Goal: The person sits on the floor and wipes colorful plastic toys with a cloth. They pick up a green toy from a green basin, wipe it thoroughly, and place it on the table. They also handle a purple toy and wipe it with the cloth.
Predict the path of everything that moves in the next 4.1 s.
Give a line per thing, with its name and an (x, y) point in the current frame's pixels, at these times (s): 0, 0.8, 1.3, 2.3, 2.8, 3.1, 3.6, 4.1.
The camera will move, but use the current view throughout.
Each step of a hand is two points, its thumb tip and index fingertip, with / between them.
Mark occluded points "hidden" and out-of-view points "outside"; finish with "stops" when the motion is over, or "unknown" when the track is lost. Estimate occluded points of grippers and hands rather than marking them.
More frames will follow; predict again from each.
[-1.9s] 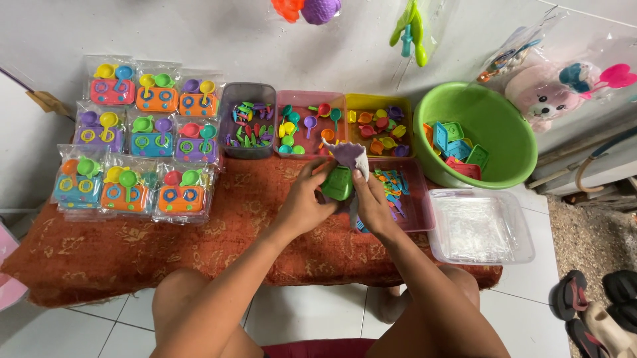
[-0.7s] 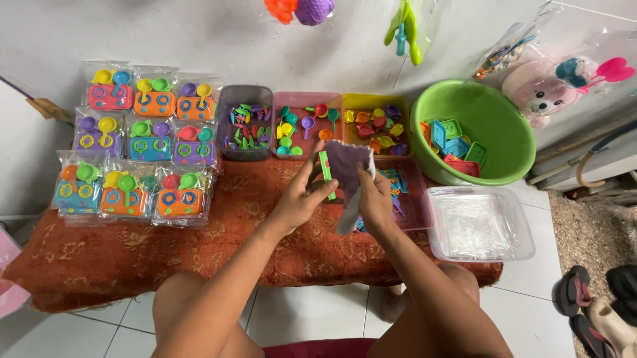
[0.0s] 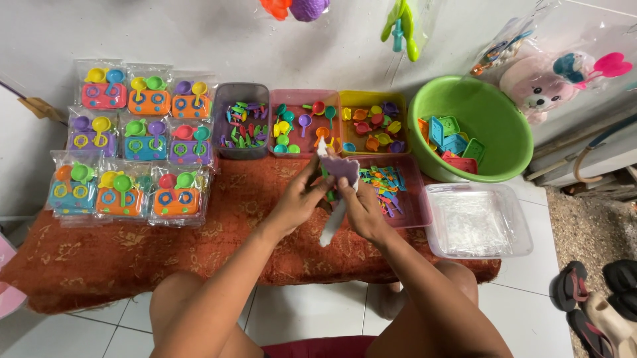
green plastic toy stove: (327, 185) (305, 182) (305, 185) (292, 167) (312, 183) (319, 188) (322, 180) (329, 192)
purple and white cloth: (339, 180) (313, 187) (321, 186) (315, 190) (328, 181) (331, 180) (343, 181) (335, 175)
left hand: (332, 176)/(319, 148) (292, 153)/(315, 169) (296, 154)/(314, 170) (281, 147)/(293, 153) (302, 157)/(314, 165) (310, 162)/(322, 166) (311, 162)/(321, 150) (328, 175)/(327, 153)
right hand: (344, 182)/(334, 200) (311, 205)/(298, 178) (320, 197)/(306, 174) (328, 202)/(303, 181) (339, 181)/(317, 162) (339, 179)/(319, 162) (350, 170)/(328, 163) (333, 184)/(320, 154)

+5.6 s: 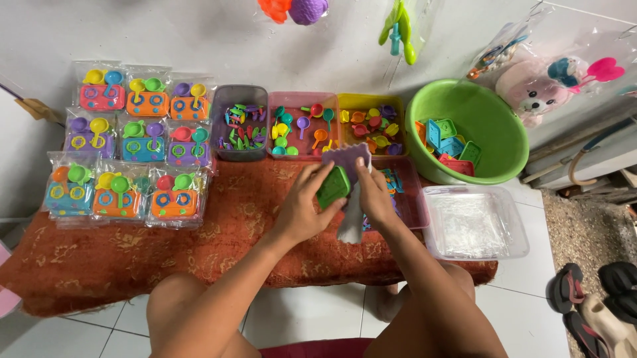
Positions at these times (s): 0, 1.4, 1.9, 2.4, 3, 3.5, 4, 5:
green plastic toy stove: (333, 187) (315, 187) (303, 178) (302, 174) (315, 165) (299, 184) (303, 188) (300, 180)
purple and white cloth: (351, 178) (327, 179) (324, 185) (323, 205) (332, 205) (316, 190) (330, 180) (320, 188)
left hand: (342, 201)/(333, 162) (306, 156)/(322, 164) (292, 151)/(307, 167) (291, 161)/(300, 153) (321, 174)/(314, 144) (293, 158)/(301, 170) (303, 158)/(314, 173) (290, 160)/(301, 170)
right hand: (352, 151)/(334, 175) (334, 183)/(314, 168) (330, 190)/(316, 185) (329, 190)/(315, 164) (337, 170)/(331, 187) (321, 194)/(300, 173) (339, 180)/(326, 181) (324, 192)/(311, 188)

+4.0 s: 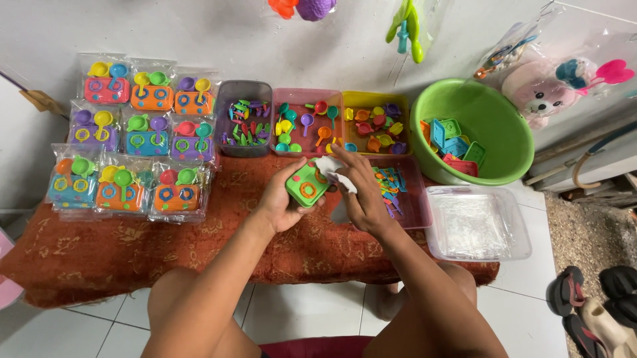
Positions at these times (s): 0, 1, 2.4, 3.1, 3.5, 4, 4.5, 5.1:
green plastic toy stove: (308, 185) (304, 177) (315, 183) (314, 184) (306, 194) (306, 173) (299, 170) (305, 168)
purple and white cloth: (335, 178) (325, 186) (327, 178) (330, 182) (312, 176) (306, 188) stops
left hand: (308, 155)/(318, 171) (295, 157)/(305, 168) (302, 162)/(320, 173) (303, 159)/(319, 165) (302, 163)/(318, 172) (284, 160)/(308, 162) (281, 157)/(303, 163) (287, 159)/(307, 168)
right hand: (344, 178)/(331, 179) (329, 190)/(315, 185) (331, 182)/(317, 188) (335, 174)/(321, 161) (313, 199)/(299, 177) (305, 210)/(291, 186) stops

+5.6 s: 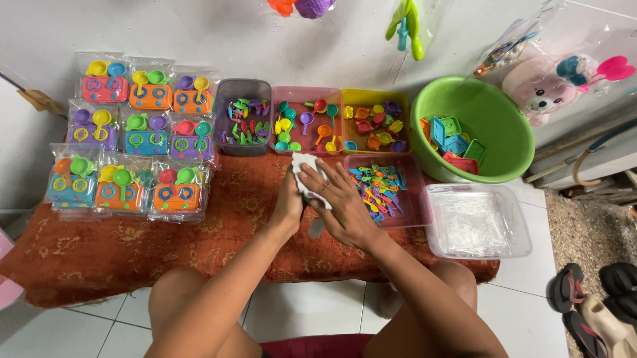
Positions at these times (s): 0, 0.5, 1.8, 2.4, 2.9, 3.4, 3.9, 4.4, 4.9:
green plastic toy stove: (314, 174) (323, 181) (319, 166) (342, 182) (323, 170) (319, 168) (325, 165) (311, 162) (334, 182)
purple and white cloth: (311, 179) (335, 181) (333, 178) (352, 160) (339, 168) (336, 171) (343, 179) (333, 174) (344, 171)
left hand: (300, 165)/(314, 164) (326, 171)/(318, 152) (329, 185)/(319, 142) (348, 203)/(348, 161) (327, 169)/(326, 146) (315, 158)/(329, 154) (328, 163)/(325, 152) (299, 148)/(316, 156) (321, 160)/(334, 177)
right hand: (311, 200)/(297, 174) (337, 178)/(328, 153) (332, 174)/(324, 158) (350, 151)/(335, 169) (338, 164)/(327, 169) (334, 174)/(323, 154) (349, 170)/(330, 164) (337, 174)/(324, 170) (352, 160)/(333, 162)

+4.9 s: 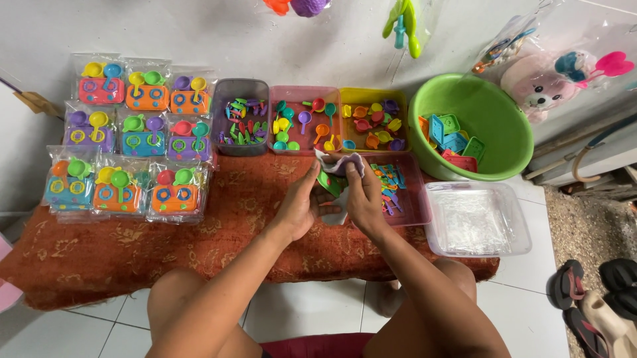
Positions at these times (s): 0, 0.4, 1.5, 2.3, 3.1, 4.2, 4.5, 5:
green plastic toy stove: (331, 182) (324, 175) (307, 160) (321, 166) (312, 171) (317, 181) (318, 184) (315, 171)
purple and white cloth: (341, 171) (346, 170) (339, 181) (337, 165) (330, 168) (328, 177) (327, 180) (325, 184)
left hand: (319, 160)/(331, 177) (317, 154)/(332, 163) (293, 147)/(300, 151) (312, 159)/(326, 167) (294, 159)/(317, 156) (308, 162)/(329, 175) (313, 160)/(329, 171) (306, 158)/(313, 156)
right hand: (350, 159)/(330, 162) (352, 159)/(335, 161) (355, 165)/(343, 178) (342, 172)/(328, 163) (343, 167)/(329, 160) (329, 172)/(336, 170) (322, 178)/(321, 175) (315, 181)/(315, 176)

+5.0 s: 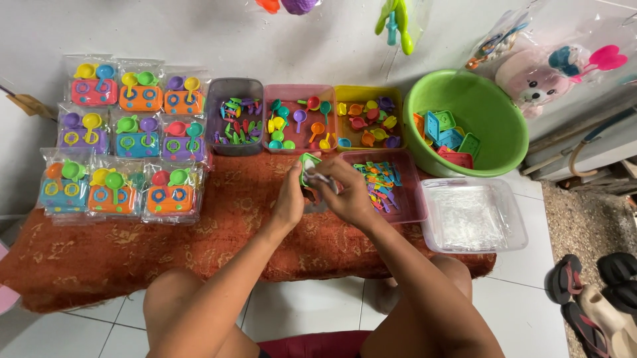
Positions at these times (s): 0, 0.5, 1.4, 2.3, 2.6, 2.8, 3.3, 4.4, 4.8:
green plastic toy stove: (310, 168) (309, 170) (285, 165) (291, 305) (294, 356) outside outside outside outside
purple and white cloth: (320, 181) (313, 206) (301, 188) (314, 334) outside outside outside outside outside
left hand: (300, 154)/(308, 153) (302, 173)/(319, 150) (266, 167)/(284, 138) (275, 314)/(280, 267) outside/(284, 316) outside/(283, 324) outside/(285, 326) outside/(310, 352) outside/(288, 330)
right hand: (309, 178)/(309, 173) (308, 184)/(309, 185) (306, 193)/(294, 183) (322, 342)/(305, 337) outside outside outside outside (352, 351)/(347, 348)

